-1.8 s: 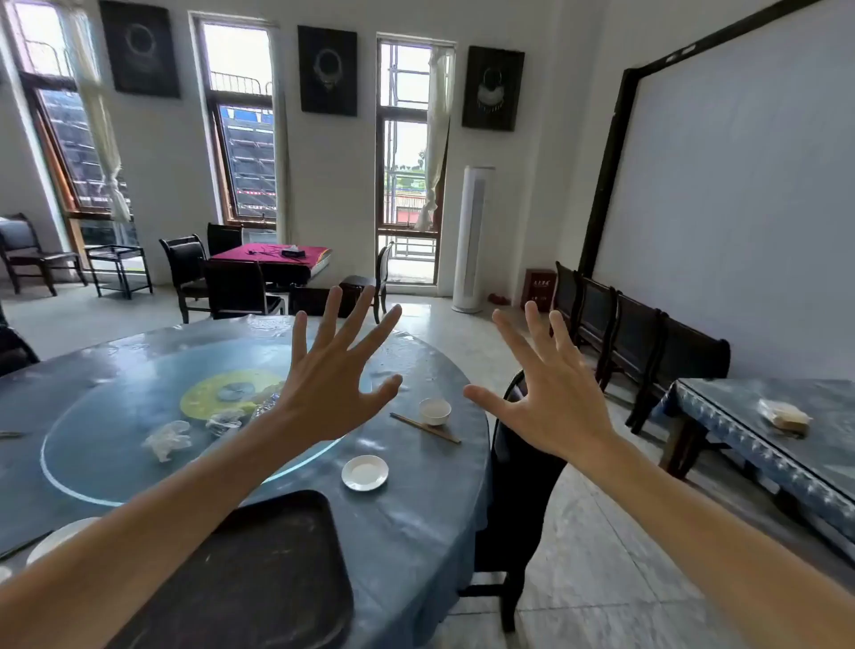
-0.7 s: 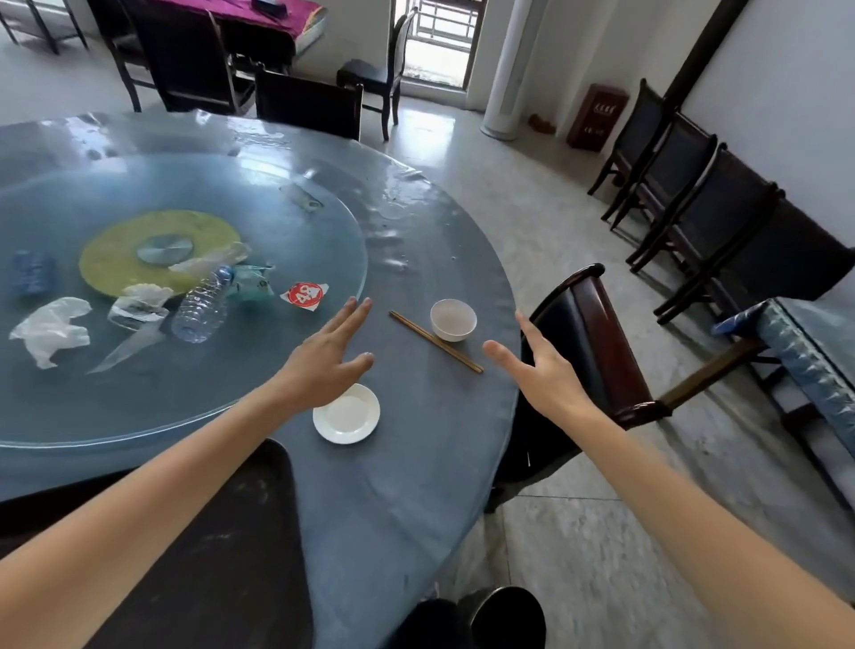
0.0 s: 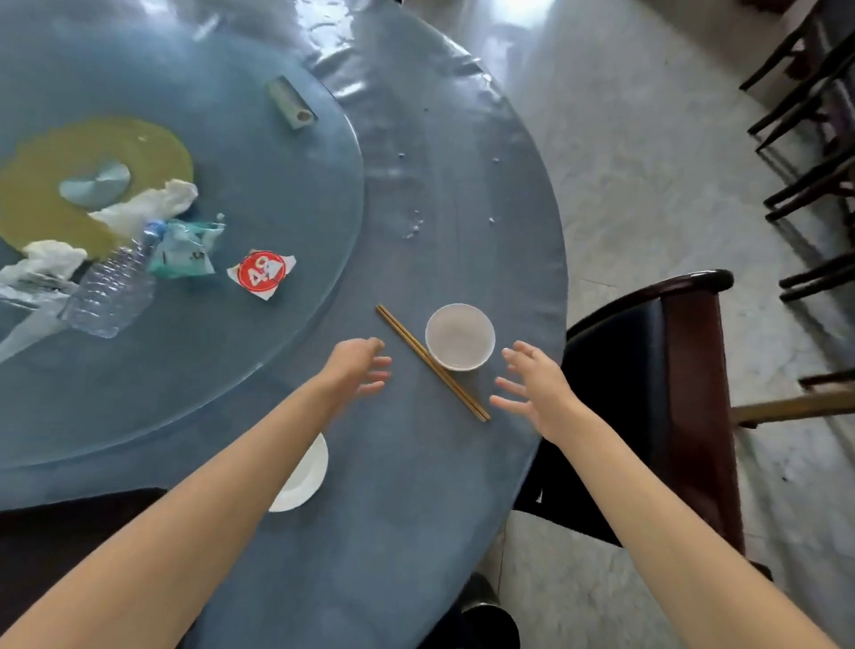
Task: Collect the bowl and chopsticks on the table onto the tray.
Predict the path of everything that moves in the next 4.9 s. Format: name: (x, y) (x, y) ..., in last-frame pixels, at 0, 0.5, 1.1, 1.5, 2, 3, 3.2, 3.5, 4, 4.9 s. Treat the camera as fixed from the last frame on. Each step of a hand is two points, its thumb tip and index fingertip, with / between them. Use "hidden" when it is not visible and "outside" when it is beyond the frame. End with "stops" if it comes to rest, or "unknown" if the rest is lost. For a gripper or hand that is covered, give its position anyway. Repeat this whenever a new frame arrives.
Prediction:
small white bowl: (460, 337) (458, 338) (474, 343) (480, 352) (443, 392) outside outside outside hidden outside
wooden chopsticks: (433, 363) (433, 362) (426, 375) (417, 375) (379, 445) outside outside outside hidden hidden
left hand: (382, 348)/(385, 353) (419, 324)/(405, 334) (417, 338)/(410, 333) (417, 336)/(414, 340) (353, 399)/(367, 391) outside outside outside unknown
right hand: (503, 351)/(515, 346) (476, 350)/(485, 333) (494, 352)/(496, 334) (501, 363)/(503, 344) (467, 403)/(470, 378) outside outside outside unknown

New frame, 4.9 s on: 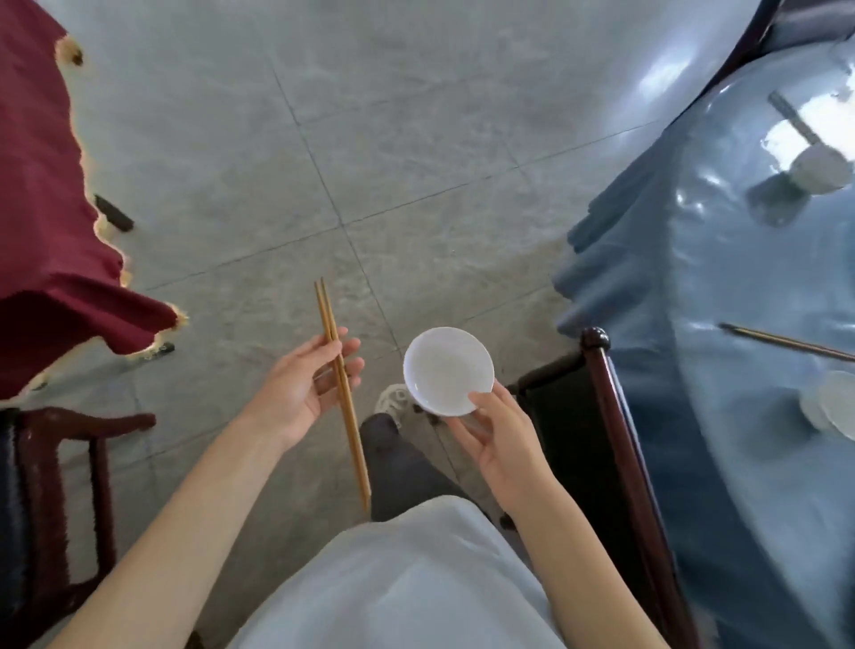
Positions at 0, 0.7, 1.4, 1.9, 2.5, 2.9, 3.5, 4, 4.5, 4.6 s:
small white bowl: (448, 371) (611, 212) (823, 326) outside outside (851, 410) outside outside outside outside
small white bowl: (832, 404) (832, 404) (832, 404) (832, 404) (832, 404) (834, 410) outside hidden hidden hidden
wooden chopsticks: (345, 397) (512, 177) (736, 213) (827, 311) (798, 342) (801, 337) (822, 278) (849, 140) (838, 97) (833, 106)
left hand: (340, 347)/(349, 334) (537, 143)/(544, 148) (769, 214)/(767, 221) (845, 325)/(854, 324) (826, 349)/(816, 341) (819, 350)/(818, 343) (849, 292)/(844, 284) outside (837, 109)/(833, 108) (831, 113)/(831, 117)
right hand: (466, 397)/(468, 374) (612, 232)/(623, 230) (799, 329)/(815, 345) outside (854, 419)/outside (847, 421)/(854, 437) outside outside outside outside

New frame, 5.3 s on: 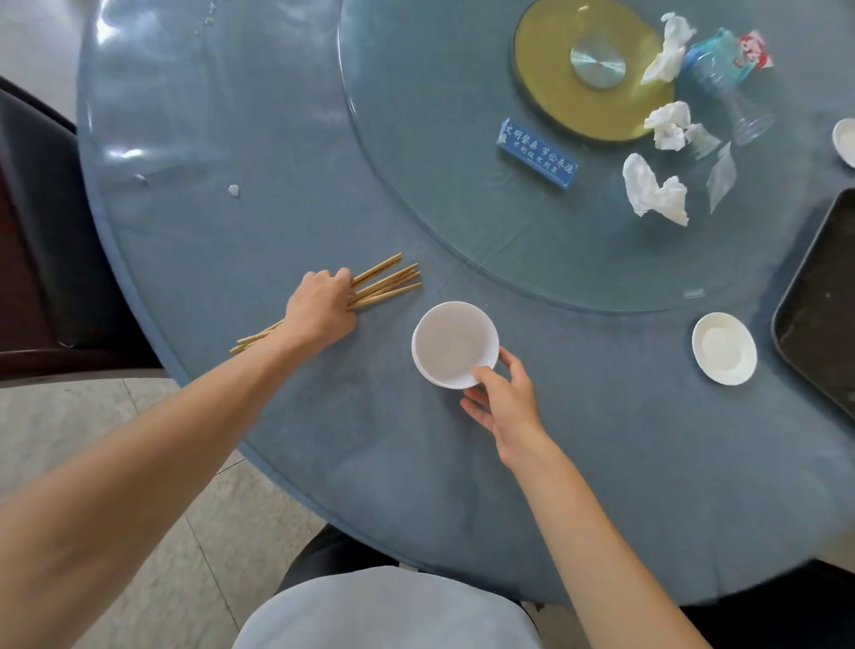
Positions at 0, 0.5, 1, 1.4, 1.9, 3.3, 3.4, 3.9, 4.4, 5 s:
small white bowl: (454, 344) (455, 344) (462, 376) (569, 519) outside outside outside outside outside outside
wooden chopsticks: (327, 305) (324, 310) (326, 353) (406, 470) outside outside outside outside outside outside
left hand: (340, 308)/(339, 294) (343, 309)/(339, 302) (347, 330)/(336, 334) (450, 419)/(424, 451) outside outside outside outside outside outside
right hand: (475, 369)/(489, 347) (461, 375)/(468, 352) (473, 406)/(475, 377) (552, 542)/(558, 503) outside outside outside outside outside outside

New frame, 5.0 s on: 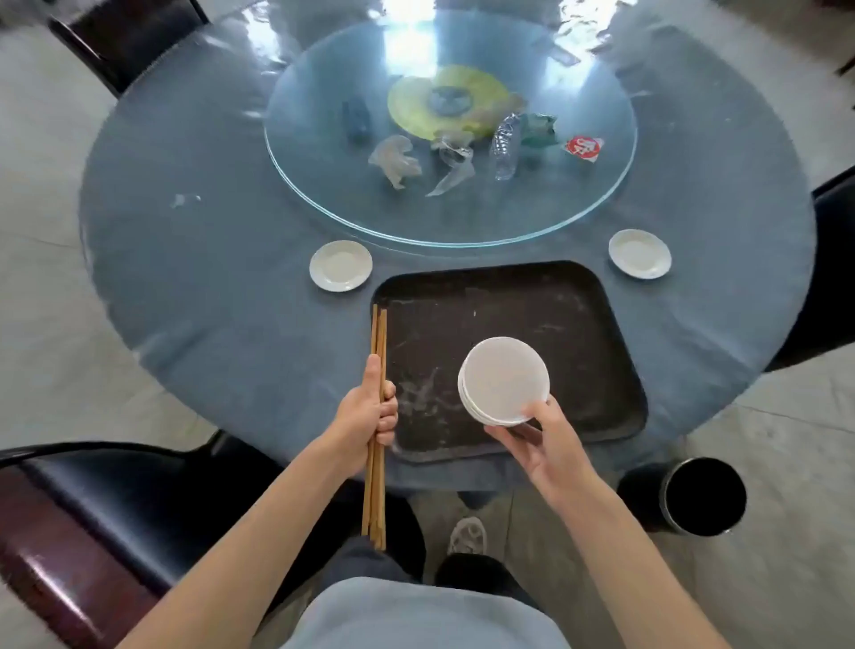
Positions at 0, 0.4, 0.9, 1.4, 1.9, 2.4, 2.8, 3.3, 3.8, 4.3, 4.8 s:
small white bowl: (505, 380) (444, 295) (423, 289) (413, 288) stops
wooden chopsticks: (375, 428) (359, 368) (357, 331) (376, 325) (468, 282) (460, 294) (487, 334) (472, 369) stops
left hand: (379, 356)/(387, 400) (348, 308)/(362, 345) (348, 279)/(361, 313) (372, 273)/(382, 315) (470, 311)/(471, 298) (481, 294)/(490, 304) (504, 329)/(507, 334) (478, 358)/(469, 352) (469, 367)/(450, 351) (463, 362)/(450, 344) (461, 358)/(450, 340)
right hand: (520, 412)/(516, 388) (453, 315)/(456, 301) (431, 307)/(436, 292) (425, 298)/(436, 290) (446, 253)/(439, 250) (450, 304)/(455, 298) (480, 292)/(483, 300) (459, 321)/(467, 326) (479, 359)/(484, 350) (473, 358)/(479, 348) (478, 360)/(481, 343)

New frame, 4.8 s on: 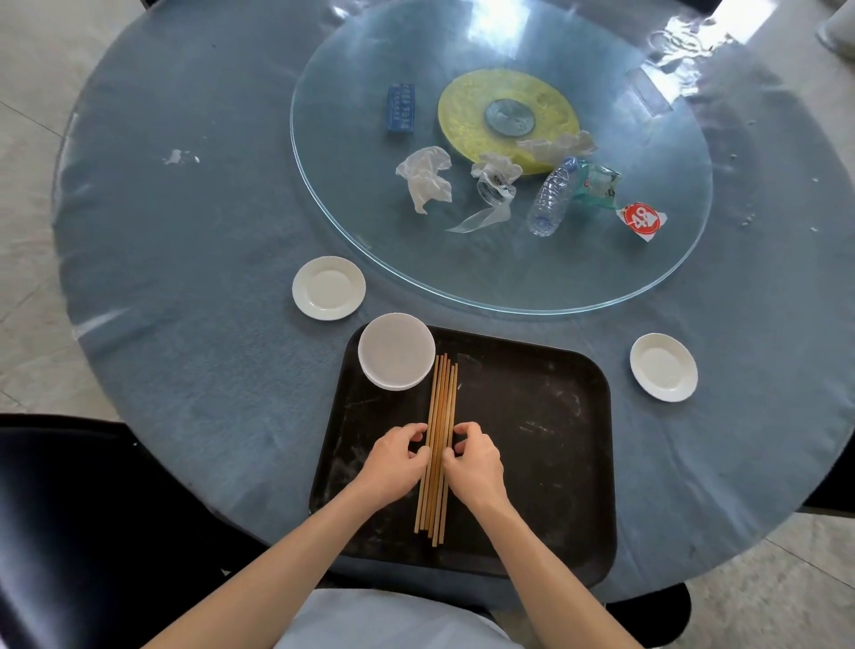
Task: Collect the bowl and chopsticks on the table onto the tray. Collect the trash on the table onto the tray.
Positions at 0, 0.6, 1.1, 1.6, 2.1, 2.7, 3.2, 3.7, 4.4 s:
small white saucer: (329, 288) (329, 288) (330, 287) (362, 245) (610, 274) (660, 367) (654, 371) (669, 345) (471, 407)
small white saucer: (664, 367) (664, 367) (664, 367) (664, 367) (664, 367) (664, 367) (664, 371) (683, 347) (477, 422)
left hand: (427, 444)/(423, 415) (292, 280)/(281, 232) (298, 291)/(293, 276) (326, 245)/(330, 217) (580, 269)/(580, 245) (647, 348)/(644, 339) (640, 351)/(639, 340) (651, 327)/(646, 315) (427, 418)/(427, 397)
right hand: (446, 446)/(457, 424) (404, 267)/(411, 251) (364, 288)/(365, 284) (402, 256)/(402, 241) (651, 293)/(653, 276) (701, 385)/(700, 375) (696, 387)/(693, 375) (720, 366)/(725, 348) (527, 418)/(525, 399)

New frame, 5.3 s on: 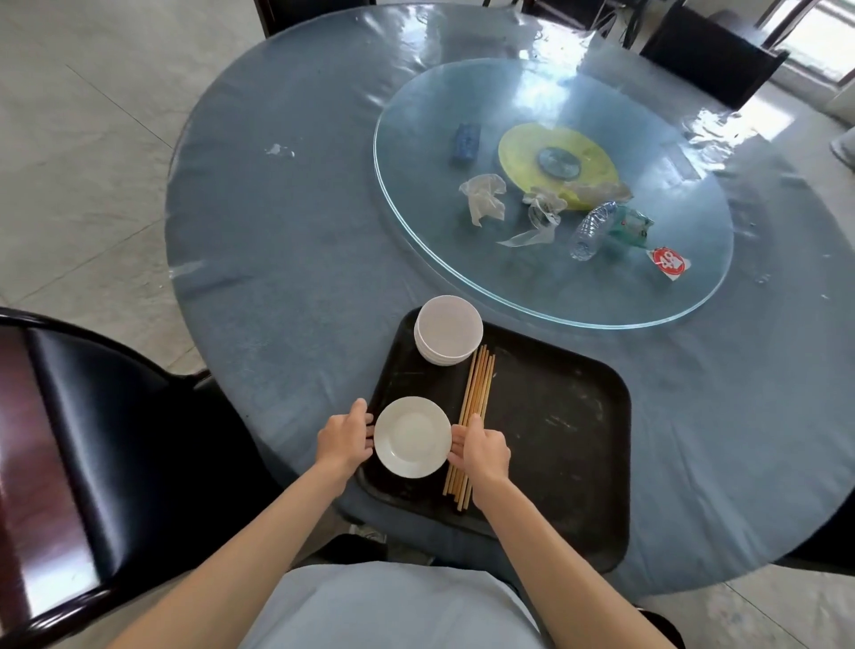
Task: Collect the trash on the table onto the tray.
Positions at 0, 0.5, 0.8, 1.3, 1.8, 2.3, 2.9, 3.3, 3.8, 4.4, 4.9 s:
crumpled white tissue: (482, 197) (482, 197) (482, 197) (482, 197) (488, 198) (518, 208) (533, 349) (523, 372) (498, 389) stops
crumpled white tissue: (544, 202) (544, 202) (544, 202) (544, 202) (536, 200) (569, 208) (580, 359) (570, 379) (577, 382) stops
small clear plastic wrapper: (544, 218) (544, 218) (544, 218) (544, 218) (538, 212) (581, 221) (580, 323) (580, 395) (588, 411) stops
clear plastic strip: (528, 237) (528, 237) (528, 237) (528, 237) (528, 237) (528, 237) (528, 237) (528, 237) (528, 237) (519, 252) (572, 326)
teal plastic packet: (631, 226) (631, 226) (631, 226) (631, 226) (631, 226) (631, 226) (631, 226) (631, 226) (631, 226) (649, 230) (615, 341)
left hand: (360, 403)/(373, 421) (387, 307)/(391, 326) (474, 205)/(466, 220) (493, 194)/(482, 169) (490, 211)/(490, 208) (514, 218)/(522, 204) (534, 360)/(549, 338) (543, 378)/(551, 349) (557, 246)/(571, 218) (523, 258)/(532, 260) (576, 337)/(584, 331)
right hand: (477, 419)/(457, 431) (519, 376)/(507, 380) (592, 293)/(580, 294) (541, 215)/(558, 188) (528, 211)/(534, 199) (572, 215)/(574, 210) (585, 374)/(588, 360) (562, 388)/(581, 367) (624, 264)/(644, 243) (631, 244)/(639, 234) (614, 371)/(628, 334)

